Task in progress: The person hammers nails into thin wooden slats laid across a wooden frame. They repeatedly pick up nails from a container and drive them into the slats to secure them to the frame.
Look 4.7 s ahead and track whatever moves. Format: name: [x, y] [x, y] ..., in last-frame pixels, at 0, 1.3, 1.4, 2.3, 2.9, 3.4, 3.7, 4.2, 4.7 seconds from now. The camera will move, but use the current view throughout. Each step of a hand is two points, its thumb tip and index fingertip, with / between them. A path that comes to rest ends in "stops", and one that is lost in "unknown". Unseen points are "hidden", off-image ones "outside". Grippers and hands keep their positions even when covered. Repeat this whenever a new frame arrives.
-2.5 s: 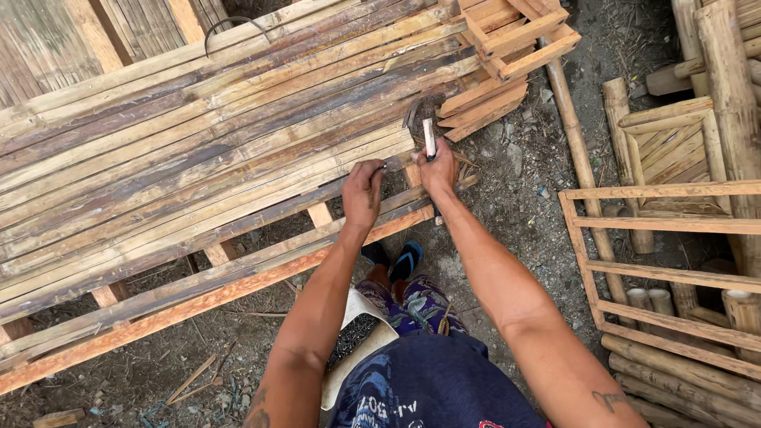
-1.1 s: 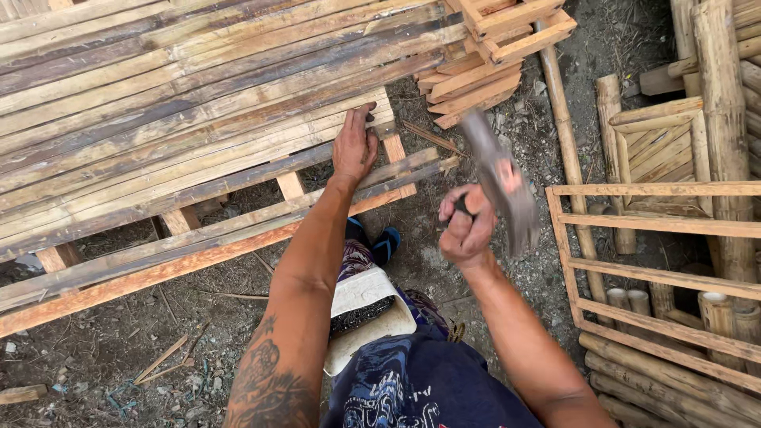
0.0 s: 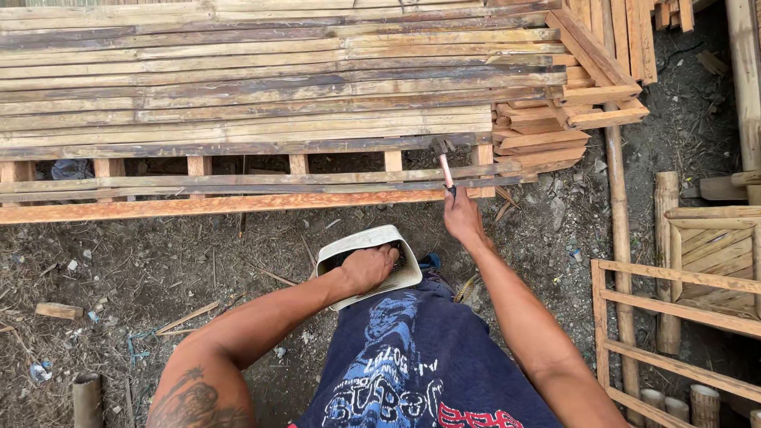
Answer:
claw hammer: [445, 164] [398, 143] [401, 147] [373, 136] [372, 134] [314, 127] [249, 137] [213, 128] [219, 118]
left hand: [387, 263]/[388, 258] [348, 140]/[350, 127] [349, 139]/[350, 128] [348, 141]/[347, 130] [327, 239]/[334, 235] [283, 231]/[284, 210] [218, 214]/[213, 208] [189, 121]/[185, 114] [221, 127]/[219, 123]
right hand: [448, 195]/[455, 193] [399, 172]/[404, 169] [402, 180]/[405, 171] [387, 158]/[393, 150] [378, 161]/[388, 163] [325, 154]/[335, 156] [263, 158]/[276, 163] [223, 156]/[235, 157] [229, 146]/[242, 151]

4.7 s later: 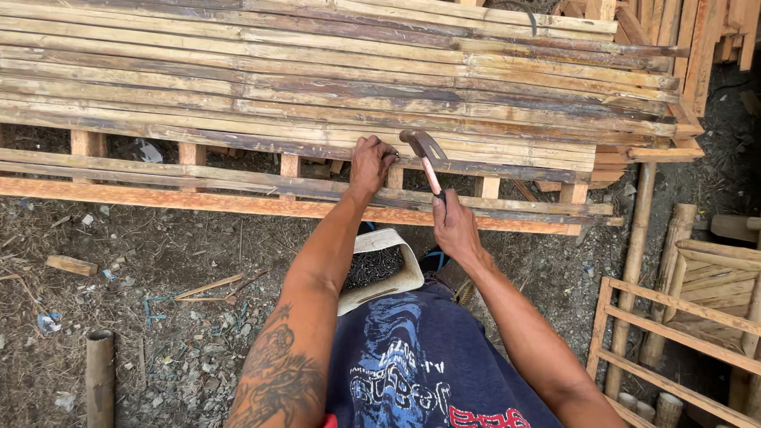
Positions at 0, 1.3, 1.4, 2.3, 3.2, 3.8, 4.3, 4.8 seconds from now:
claw hammer: [427, 164] [431, 161] [446, 139] [401, 155] [408, 126] [321, 151] [286, 152] [287, 137]
left hand: [396, 159]/[394, 154] [380, 162]/[373, 151] [381, 163]/[374, 153] [343, 178]/[341, 162] [380, 298]/[384, 290] [263, 164]/[265, 154] [279, 144]/[276, 136] [270, 139]/[270, 130]
right hand: [436, 201]/[442, 206] [438, 190]/[445, 194] [448, 185]/[448, 190] [419, 186]/[423, 192] [420, 177]/[425, 175] [340, 183]/[344, 190] [303, 182]/[310, 175] [306, 175]/[316, 179]

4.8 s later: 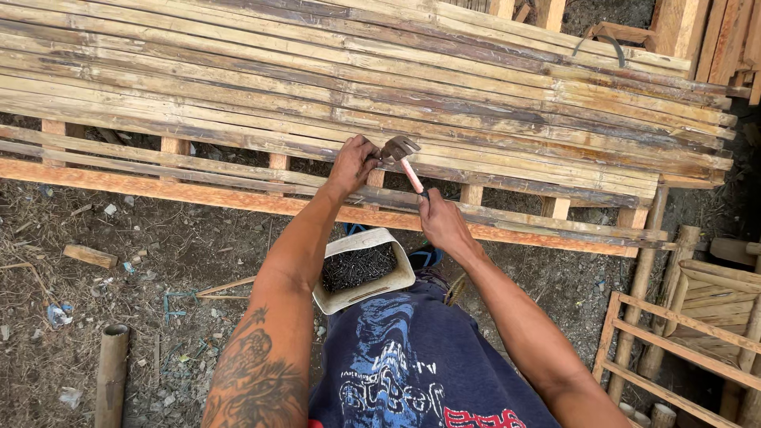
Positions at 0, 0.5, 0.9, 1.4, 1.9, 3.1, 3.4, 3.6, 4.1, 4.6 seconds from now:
claw hammer: [405, 164] [428, 150] [426, 171] [411, 152] [457, 146] [384, 155] [371, 152] [359, 154] [347, 149] [338, 150]
left hand: [374, 161]/[375, 152] [364, 157]/[370, 144] [361, 159]/[368, 146] [362, 159]/[370, 143] [362, 154]/[372, 138] [355, 269]/[360, 263] [342, 278]/[351, 265] [332, 276]/[338, 270] [317, 248]/[323, 244] [301, 145]/[298, 139]
right hand: [422, 202]/[428, 206] [438, 179]/[440, 182] [431, 197]/[438, 174] [423, 190]/[430, 192] [439, 190]/[441, 190] [397, 184]/[411, 186] [387, 181]/[401, 184] [377, 183]/[388, 184] [365, 178]/[379, 178] [355, 182]/[367, 184]

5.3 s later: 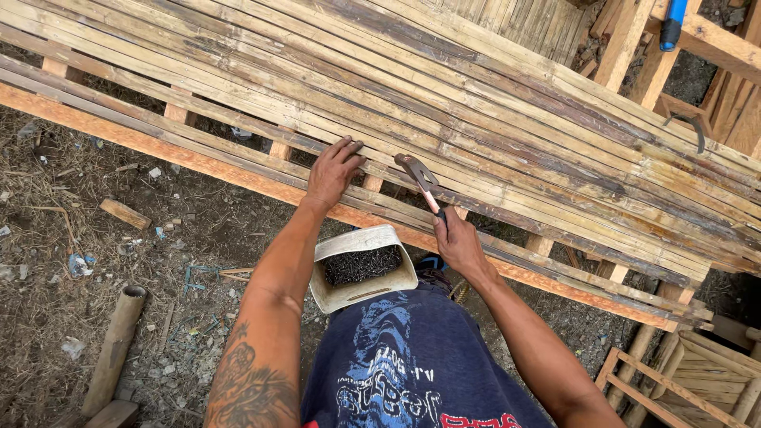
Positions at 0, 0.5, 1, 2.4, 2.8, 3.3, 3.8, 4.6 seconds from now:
claw hammer: [423, 184] [428, 184] [405, 188] [408, 155] [405, 154] [387, 140] [333, 105] [274, 58]
left hand: [358, 170]/[362, 159] [362, 165]/[363, 153] [362, 164]/[363, 152] [376, 255]/[381, 248] [363, 256]/[362, 257] [351, 242]/[352, 234] [254, 83]/[251, 77] [261, 87]/[235, 60]
right hand: [436, 218]/[444, 219] [440, 220]/[435, 212] [421, 211]/[429, 212] [423, 184]/[436, 185] [421, 182]/[433, 184] [400, 170]/[415, 174] [349, 135]/[368, 143] [285, 92]/[285, 93]

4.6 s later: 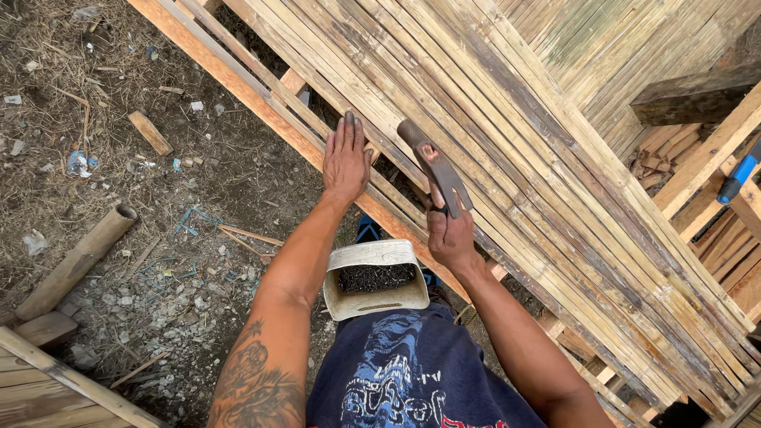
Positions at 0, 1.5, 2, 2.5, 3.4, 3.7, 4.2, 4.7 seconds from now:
claw hammer: [435, 172] [401, 170] [391, 181] [384, 172] [332, 58] [312, 58] [321, 25] [370, 115]
left hand: [369, 151]/[356, 119] [358, 162]/[355, 138] [372, 289]/[372, 284] [379, 296]/[382, 286] [294, 57]/[292, 56] [293, 59]/[292, 53] [278, 74]/[277, 34] [271, 72]/[273, 32]
right hand: [435, 206]/[427, 200] [412, 200]/[422, 203] [407, 208]/[417, 209] [402, 202]/[414, 204] [359, 113]/[359, 114] [336, 99]/[349, 107] [345, 83]/[352, 89] [340, 95]/[351, 101]

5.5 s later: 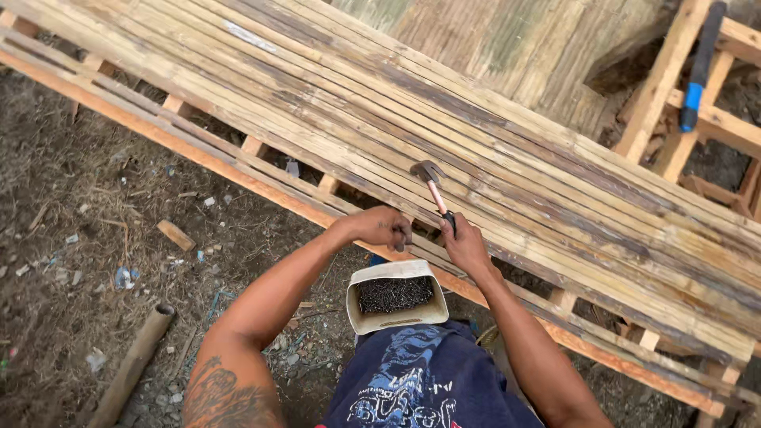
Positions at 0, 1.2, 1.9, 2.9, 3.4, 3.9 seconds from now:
claw hammer: [433, 188] [682, 344] [731, 335] [729, 322] [735, 322] outside
long thin bamboo slat: [345, 207] [345, 207] [634, 278] [653, 283] [658, 284] [653, 280]
left hand: [398, 244]/[404, 243] [671, 363]/[680, 365] [650, 297]/[650, 294] [712, 332]/[720, 333] [715, 328]/[716, 323] [711, 325]/[712, 322]
right hand: [441, 222]/[451, 229] [660, 361]/[660, 364] [696, 341]/[699, 346] [699, 325]/[701, 337] [707, 331]/[707, 337] [754, 399]/[757, 393]

